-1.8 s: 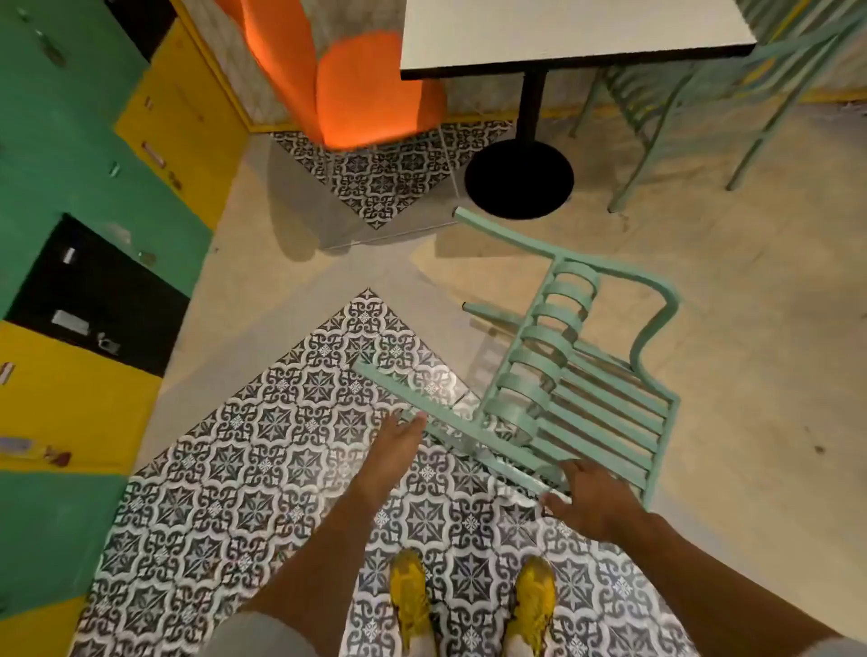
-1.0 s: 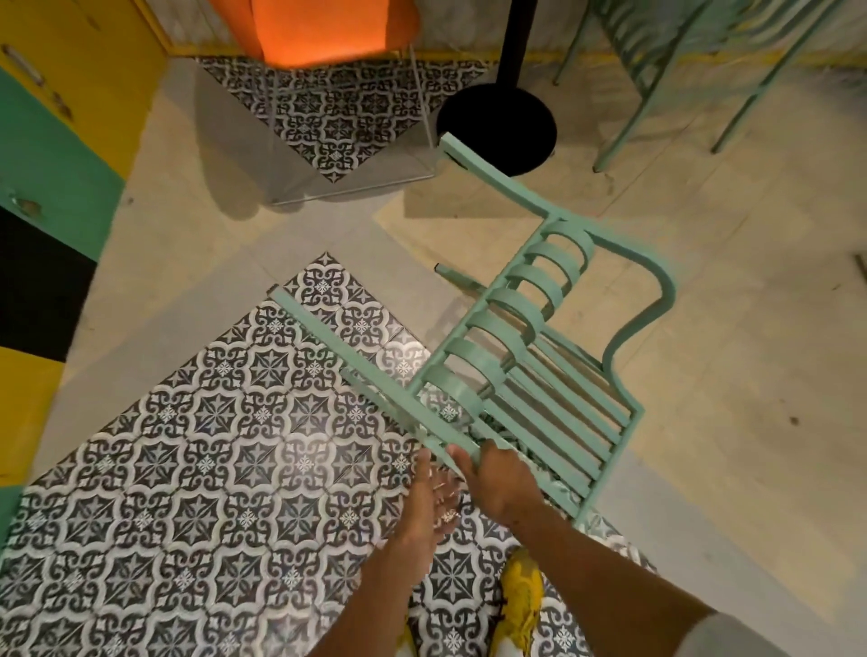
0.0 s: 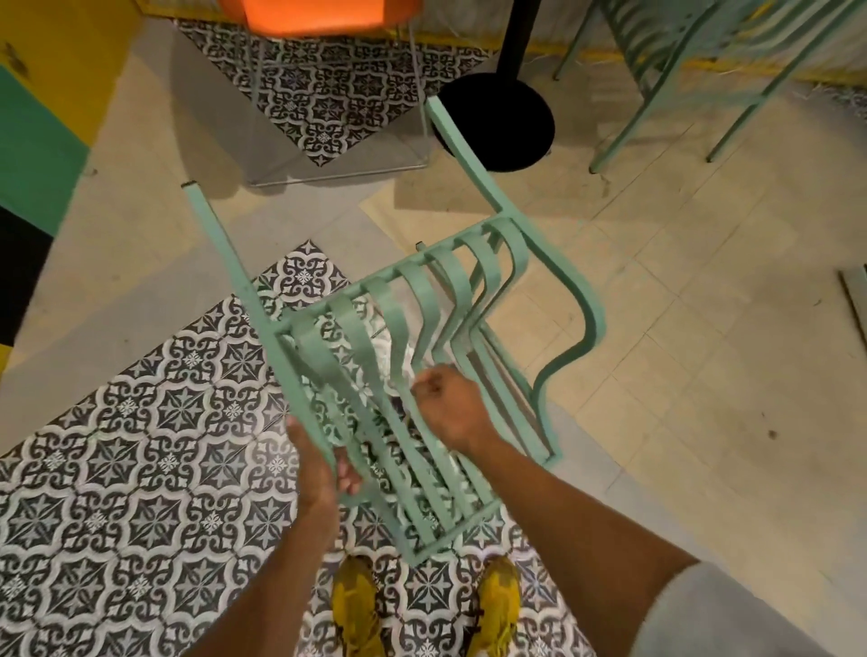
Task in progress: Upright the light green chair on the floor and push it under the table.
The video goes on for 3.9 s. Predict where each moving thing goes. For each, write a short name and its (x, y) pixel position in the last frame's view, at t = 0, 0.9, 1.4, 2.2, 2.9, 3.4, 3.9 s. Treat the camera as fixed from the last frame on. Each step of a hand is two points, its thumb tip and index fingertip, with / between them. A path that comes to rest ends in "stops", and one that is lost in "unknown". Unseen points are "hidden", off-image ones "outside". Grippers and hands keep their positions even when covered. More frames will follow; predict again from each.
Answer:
light green slatted armchair: (427, 366) (457, 385) (478, 375) (478, 389) (482, 459) (476, 447) (488, 466)
left hand: (291, 414)/(350, 431) (314, 377)/(354, 417) (353, 365)/(344, 393) (325, 359)/(317, 363) (332, 455)/(314, 499) (327, 408)/(314, 436) (323, 428)/(302, 475)
right hand: (420, 376)/(421, 384) (609, 386)/(634, 398) (607, 423)/(622, 428) (649, 386)/(634, 420) (685, 345)/(680, 363) (648, 495)/(637, 527) (666, 478)/(673, 517)

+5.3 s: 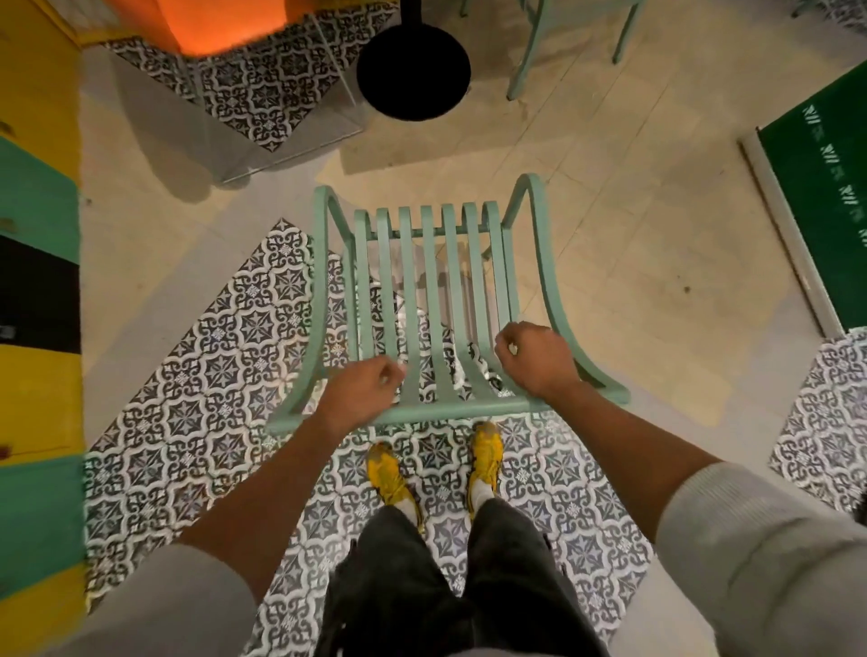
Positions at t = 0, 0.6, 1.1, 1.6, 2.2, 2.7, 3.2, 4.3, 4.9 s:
light green slatted armchair: (433, 325) (440, 328) (457, 310) (458, 272) (445, 218) (451, 180) (459, 133) (447, 100) (442, 88)
left hand: (404, 364)/(397, 373) (408, 417)/(420, 387) (428, 401)/(438, 378) (438, 353)/(447, 334) (421, 276)/(435, 263) (425, 207)/(441, 196) (457, 143)/(449, 139) (431, 66)/(436, 68) (417, 32)/(431, 28)
right hand: (501, 336)/(505, 345) (469, 419)/(498, 395) (503, 397)/(509, 375) (519, 340)/(520, 323) (514, 260)/(504, 247) (515, 200)/(505, 191) (528, 124)/(520, 123) (512, 49)/(498, 46) (507, 10)/(497, 16)

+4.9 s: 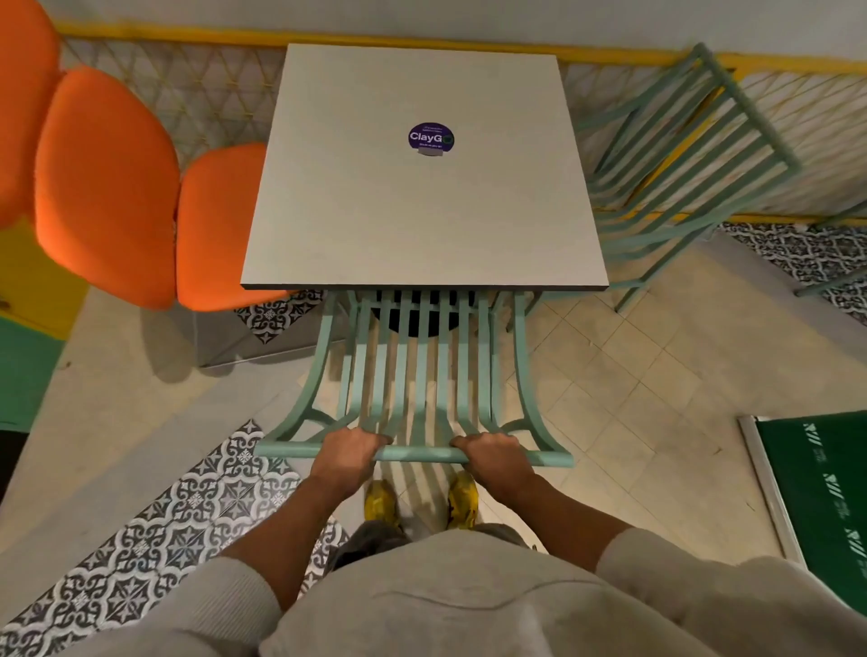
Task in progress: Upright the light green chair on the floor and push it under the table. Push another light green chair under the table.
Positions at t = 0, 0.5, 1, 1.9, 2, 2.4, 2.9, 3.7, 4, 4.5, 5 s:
light green slatted armchair: (657, 183) (657, 183) (657, 183) (657, 183) (657, 183) (657, 183) (657, 183) (657, 183) (657, 183) (622, 188) (605, 206)
left hand: (369, 445)/(388, 430) (379, 452)/(395, 436) (421, 466)/(403, 423) (565, 429)/(531, 392) (599, 435)/(562, 391) (755, 457)/(696, 414) (811, 367)/(752, 348) outside/(812, 190) (844, 146)/(793, 157) (795, 133)/(761, 138) (772, 146)/(757, 152)
right hand: (465, 448)/(457, 438) (469, 452)/(457, 440) (445, 467)/(462, 432) (645, 477)/(662, 456) (678, 483)/(696, 459) (855, 522)/(866, 493) outside outside outside/(849, 124) (799, 80)/(772, 67) (735, 82)/(712, 83)

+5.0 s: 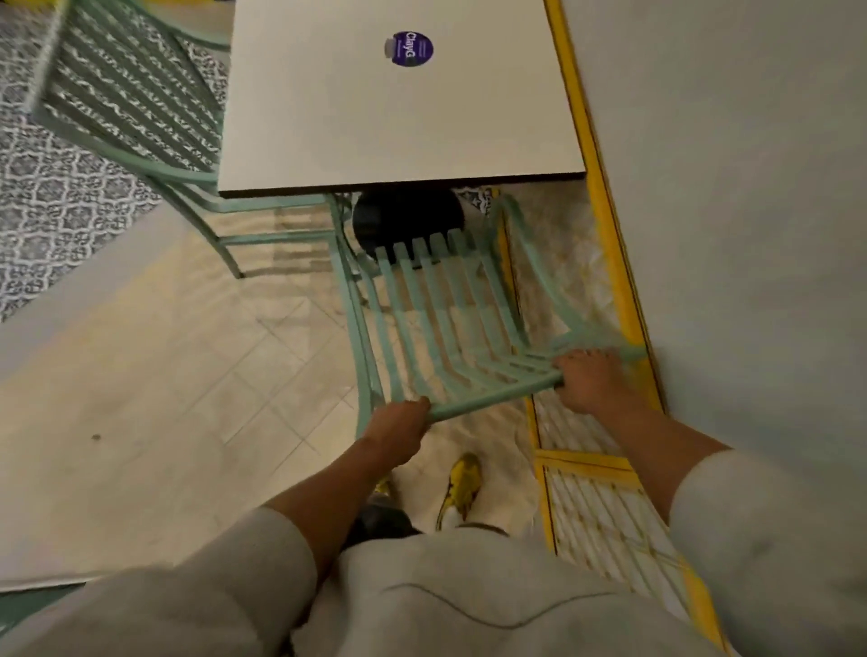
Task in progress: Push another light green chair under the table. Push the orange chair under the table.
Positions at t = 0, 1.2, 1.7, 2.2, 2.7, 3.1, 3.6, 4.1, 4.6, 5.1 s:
light green slatted armchair: (454, 332) (455, 304) (455, 304) (456, 296) stops
left hand: (422, 421)/(422, 408) (407, 364)/(413, 349) (403, 366)/(407, 348) (421, 374)/(402, 337) (324, 346)/(284, 319) (115, 330)/(91, 319) outside outside outside outside
right hand: (552, 384)/(557, 360) (554, 357)/(547, 343) (551, 355)/(541, 345) (503, 360)/(527, 333) (392, 317)/(405, 282) (227, 296)/(248, 271) (36, 219)/(77, 182) outside/(61, 51) outside outside

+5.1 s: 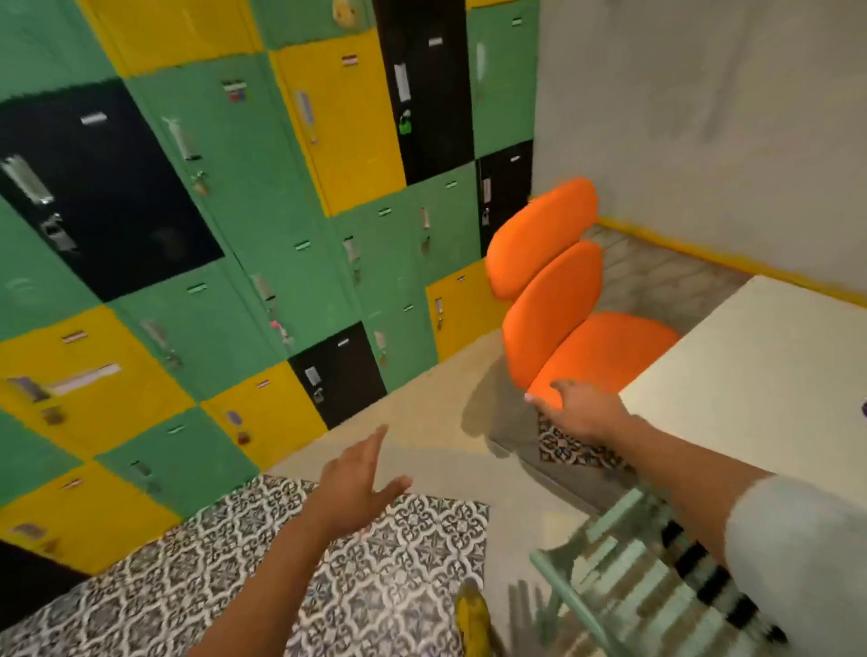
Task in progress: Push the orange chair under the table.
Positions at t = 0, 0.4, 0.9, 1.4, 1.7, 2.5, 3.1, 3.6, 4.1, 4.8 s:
orange padded chair: (566, 312) (566, 312) (566, 312) (568, 306) (570, 304) (580, 281) (591, 256) (595, 248) (600, 241) (597, 230)
left hand: (410, 474)/(385, 422) (421, 296)/(415, 263) (437, 227)/(446, 200) (484, 207)/(509, 187) (519, 208)/(552, 194) (557, 196)/(579, 206) (561, 188)/(588, 193) (570, 188)/(597, 192) (577, 190)/(603, 187) (578, 193)/(604, 191)
right hand: (530, 396)/(560, 393) (463, 263)/(499, 265) (477, 226)/(512, 218) (490, 224)/(521, 226) (502, 228)/(523, 231) (530, 212)/(549, 215) (543, 194)/(552, 216) (550, 195)/(555, 215) (558, 200)/(558, 217) (559, 201)/(560, 218)

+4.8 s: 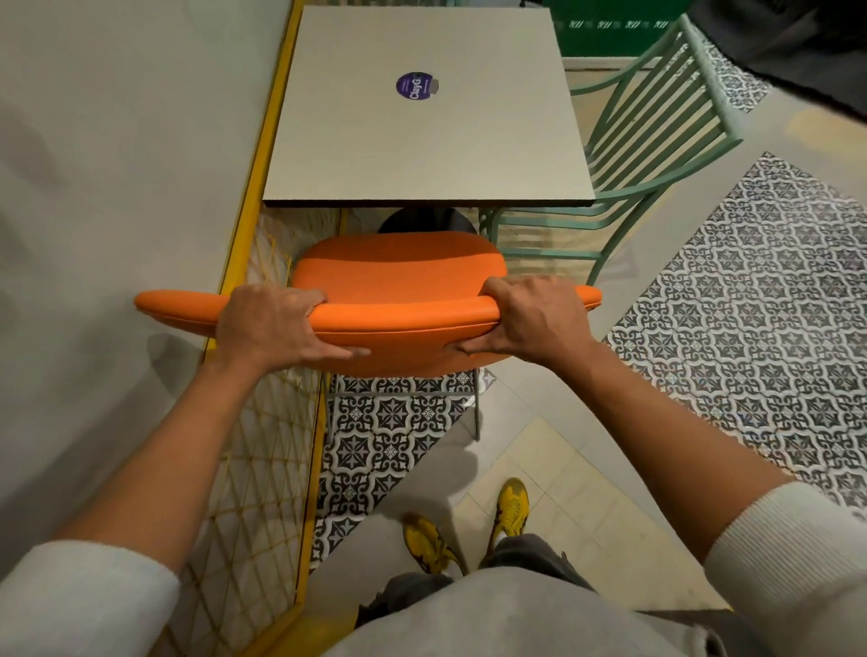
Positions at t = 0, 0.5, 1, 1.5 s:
orange padded chair: (396, 305) (405, 303) (464, 293) (547, 304)
left hand: (366, 353)/(311, 322) (382, 352)/(332, 321) (447, 356)/(374, 300) (540, 473)/(456, 506)
right hand: (452, 341)/(497, 304) (449, 339)/(494, 310) (505, 346)/(487, 298) (546, 369)/(486, 290)

